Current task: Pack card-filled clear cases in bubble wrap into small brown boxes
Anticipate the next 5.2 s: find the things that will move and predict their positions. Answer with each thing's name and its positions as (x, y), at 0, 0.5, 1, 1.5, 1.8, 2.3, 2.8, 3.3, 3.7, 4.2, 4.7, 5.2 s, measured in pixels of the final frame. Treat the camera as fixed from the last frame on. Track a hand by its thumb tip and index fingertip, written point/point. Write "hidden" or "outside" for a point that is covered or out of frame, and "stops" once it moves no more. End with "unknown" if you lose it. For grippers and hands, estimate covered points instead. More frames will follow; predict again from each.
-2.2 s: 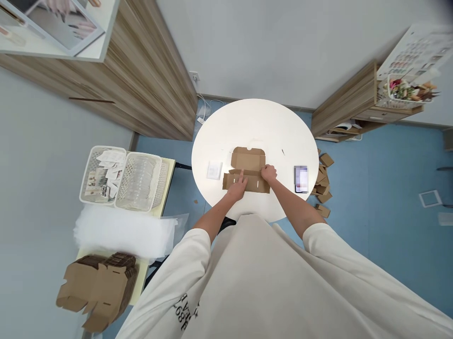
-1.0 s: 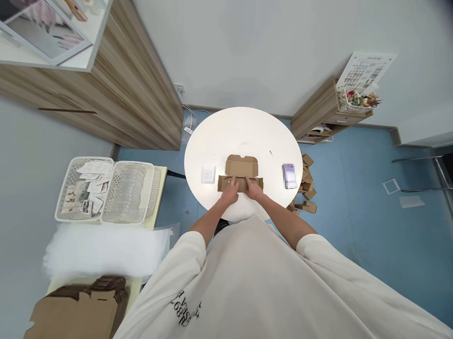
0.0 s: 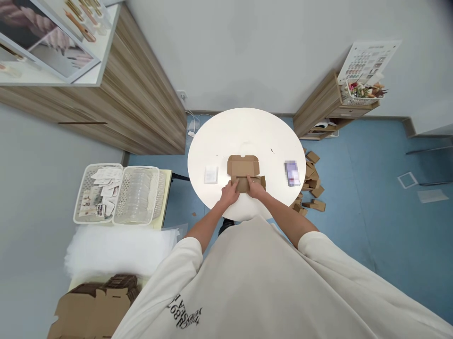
left hand: (237, 191)/(238, 180) (233, 185)/(234, 183) (232, 185)/(233, 181) (236, 194)/(235, 176) (235, 194)/(235, 176) (235, 194)/(235, 176) (234, 194)/(235, 176) (234, 195)/(235, 176) (234, 195)/(236, 175) (234, 195)/(235, 175) (234, 194)/(236, 175) (214, 177)/(210, 174)
right hand: (247, 192)/(249, 175) (248, 192)/(249, 174) (248, 192)/(249, 174) (248, 191)/(248, 174) (253, 191)/(253, 178) (260, 190)/(261, 177) (257, 185)/(253, 178) (255, 183)/(255, 180) (253, 183)/(255, 184) (255, 184)/(255, 185) (248, 192)/(251, 175) (248, 192)/(251, 176)

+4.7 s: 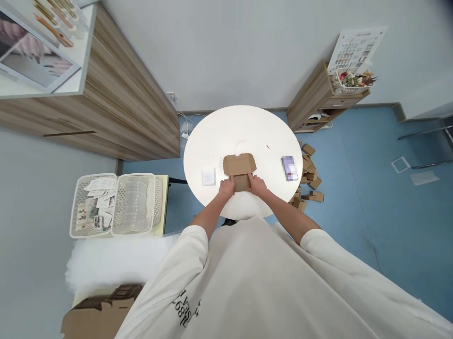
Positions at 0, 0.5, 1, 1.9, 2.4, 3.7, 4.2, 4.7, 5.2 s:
small brown cardboard box with white label: (241, 173) (239, 174) (239, 175) (240, 174) (241, 173) (241, 174) (241, 181) stops
bubble-wrapped case: (208, 176) (209, 175) (220, 178) (242, 183) (242, 183) (241, 182) (240, 184) hidden hidden
left hand: (233, 194)/(234, 175) (212, 179)/(208, 175) unknown
right hand: (247, 191)/(248, 174) (247, 190)/(248, 174) (247, 190)/(248, 174) (247, 190)/(248, 174) (247, 190)/(249, 174) (261, 161)/(253, 166) (254, 172)/(249, 174) (250, 196)/(248, 188) (251, 193)/(249, 181)

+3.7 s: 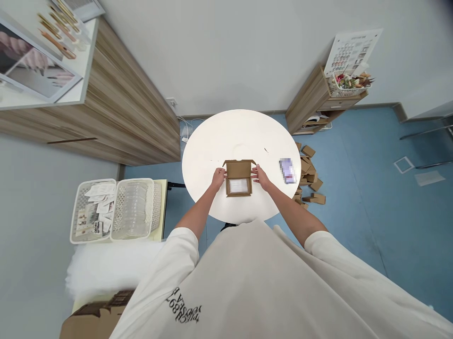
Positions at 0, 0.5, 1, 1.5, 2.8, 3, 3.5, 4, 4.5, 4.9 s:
left hand: (224, 170)/(226, 170) (228, 178)/(228, 178) (227, 198)/(228, 189) (227, 196)/(226, 183) (226, 174)/(228, 171) (226, 174)/(228, 171) (227, 177)/(229, 171) (231, 184)/(230, 170) (226, 186)/(228, 170) (228, 189)/(229, 176)
right hand: (258, 165)/(251, 169) (251, 175)/(247, 178) (248, 199)/(246, 191) (249, 197)/(247, 185) (250, 174)/(250, 170) (249, 175)/(250, 169) (250, 177)/(249, 169) (245, 183)/(249, 170) (243, 184)/(249, 170) (246, 187)/(249, 176)

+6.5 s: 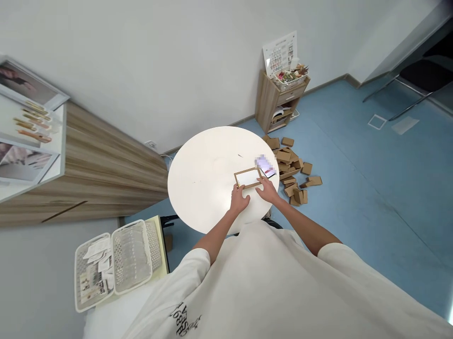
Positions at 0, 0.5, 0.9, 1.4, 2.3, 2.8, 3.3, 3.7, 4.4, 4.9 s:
small brown cardboard box with white label: (248, 178) (272, 165) (287, 151) (283, 150) stops
left hand: (248, 197)/(246, 186) (283, 175)/(280, 166) (293, 158)/(288, 147) (284, 165)/(281, 157) (245, 192)/(242, 182) (222, 206)/(219, 195) (202, 228)/(198, 219) (175, 249)/(174, 240) (138, 280)/(139, 266) (137, 279)/(135, 263)
right hand: (257, 188)/(257, 179) (292, 167)/(292, 160) (306, 152)/(308, 145) (297, 160)/(294, 156) (260, 183)/(256, 179) (238, 195)/(234, 191) (212, 211)/(207, 209) (187, 228)/(182, 226) (145, 269)/(145, 264) (147, 269)/(149, 267)

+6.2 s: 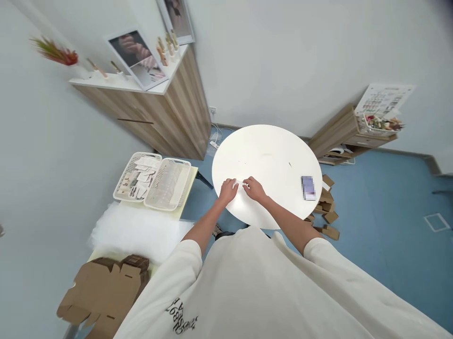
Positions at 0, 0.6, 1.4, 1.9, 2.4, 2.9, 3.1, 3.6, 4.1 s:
clear plastic hinged case: (241, 184) (268, 193) (268, 190) (265, 192) stops
left hand: (237, 184)/(238, 180) (265, 194)/(266, 189) (265, 190)/(267, 188) (262, 190)/(263, 189) (263, 189)/(264, 190) (263, 189)/(265, 190) (263, 189)/(264, 189) (259, 198)/(260, 189) (257, 195)/(259, 188)
right hand: (244, 185)/(243, 184) (274, 196)/(271, 193) (274, 193)/(272, 190) (272, 193)/(269, 191) (274, 192)/(269, 193) (274, 192)/(269, 192) (273, 193)/(268, 193) (274, 192)/(270, 188) (274, 192)/(269, 189)

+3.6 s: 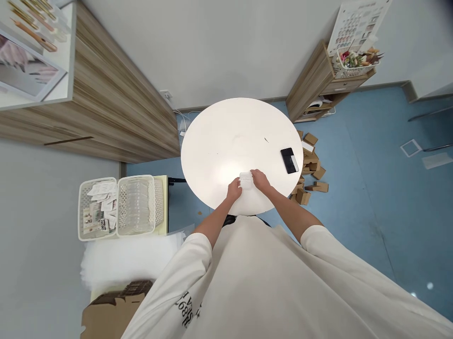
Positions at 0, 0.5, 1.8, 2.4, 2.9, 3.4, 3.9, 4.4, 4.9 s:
small white printed card: hidden hidden hidden hidden (101, 213) (99, 203) (193, 180) (246, 186) (246, 184)
left hand: (241, 187)/(240, 177) (237, 186)/(237, 177) (105, 224)/(106, 217) (115, 222)/(111, 217) (110, 215)/(98, 210) (110, 202)/(93, 196) (196, 185)/(190, 173) (246, 192)/(241, 182) (246, 190)/(243, 183)
right hand: (254, 177)/(249, 173) (254, 177)/(249, 174) (127, 213)/(121, 215) (119, 215)/(115, 216) (128, 212)/(123, 213) (145, 204)/(140, 204) (198, 181)/(198, 178) (251, 185)/(251, 183) (252, 183)/(252, 181)

